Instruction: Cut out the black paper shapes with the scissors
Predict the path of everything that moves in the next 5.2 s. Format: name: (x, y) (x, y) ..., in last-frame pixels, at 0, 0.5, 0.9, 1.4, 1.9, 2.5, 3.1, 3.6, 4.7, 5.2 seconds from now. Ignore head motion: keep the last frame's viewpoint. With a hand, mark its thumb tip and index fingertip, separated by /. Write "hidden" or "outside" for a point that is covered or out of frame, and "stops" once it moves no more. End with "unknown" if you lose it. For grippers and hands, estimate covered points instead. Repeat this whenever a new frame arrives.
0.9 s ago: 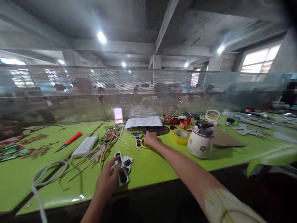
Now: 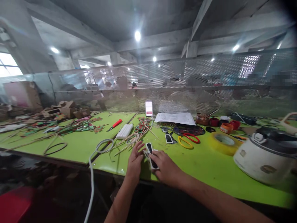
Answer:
small white paper piece with one black shape: hidden hidden hidden hidden (140, 162) (172, 156) (181, 147) (186, 142) (184, 146) (184, 143)
bunch of white paper pieces with black shapes: (146, 154) (155, 154) (153, 156) (153, 158) (143, 155) (167, 153) (177, 146) (182, 141) hidden (186, 135)
left hand: (144, 155)/(141, 143) (150, 151)/(154, 153) (153, 155)/(154, 153) (152, 160)/(151, 150) (141, 163)/(135, 155) (173, 154)/(167, 147) (179, 139)/(181, 142) (184, 135)/(187, 135) (180, 145)/(188, 133) (180, 141)/(186, 134)
right hand: (150, 172)/(148, 156) (154, 151)/(155, 158) (154, 143)/(155, 150) (160, 135)/(158, 141) (163, 167)/(158, 160) (172, 144)/(172, 141) (185, 140)/(184, 142) (190, 133)/(190, 137) (187, 136)/(191, 128) (187, 135)/(190, 128)

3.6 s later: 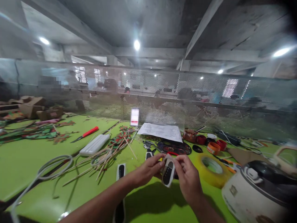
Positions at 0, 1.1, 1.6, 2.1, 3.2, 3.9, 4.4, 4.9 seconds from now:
long white paper strip with two black shapes: (121, 186) (121, 186) (121, 186) (121, 186) (119, 185) (117, 192) (116, 191) (116, 196)
small white paper piece with one black shape: (168, 172) (165, 178) (165, 174) (165, 191) (142, 169) hidden hidden (161, 178)
bunch of white paper pieces with black shapes: (164, 167) hidden (169, 159) (136, 137) outside (108, 185) (126, 187) (126, 187)
left hand: (166, 163)/(170, 161) (160, 175)/(172, 159) (161, 169)/(169, 160) (132, 135)/(132, 131) (89, 212)/(98, 197) (100, 181)/(107, 163) (107, 176)/(111, 180) (144, 154)/(146, 159)
right hand: (173, 160)/(174, 163) (170, 164)/(176, 151) (170, 165)/(175, 152) (167, 173)/(162, 173) (130, 194)/(133, 201) outside outside (161, 175)/(160, 154)

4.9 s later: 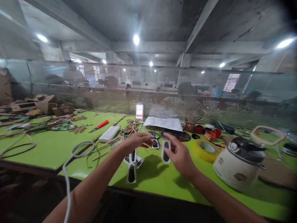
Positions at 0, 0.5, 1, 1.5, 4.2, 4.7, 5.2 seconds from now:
red and yellow handled scissors: (171, 142) (171, 142) (170, 145) (179, 138) hidden hidden hidden
small white paper piece with one black shape: (166, 151) (159, 128) (152, 125) (152, 127) (160, 128) stops
left hand: (153, 136)/(154, 140) (162, 128)/(161, 128) (155, 124)/(150, 124) (155, 127)/(155, 126) (163, 129)/(162, 130) stops
right hand: (166, 149)/(165, 135) (172, 132)/(173, 129) (172, 148)/(172, 140) (175, 141)/(174, 133) unknown

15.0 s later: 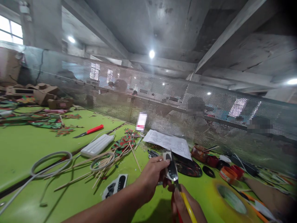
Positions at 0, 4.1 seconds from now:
small white paper piece with one black shape: (170, 167) (181, 170)
left hand: (172, 162)/(170, 169) (179, 166)/(170, 168)

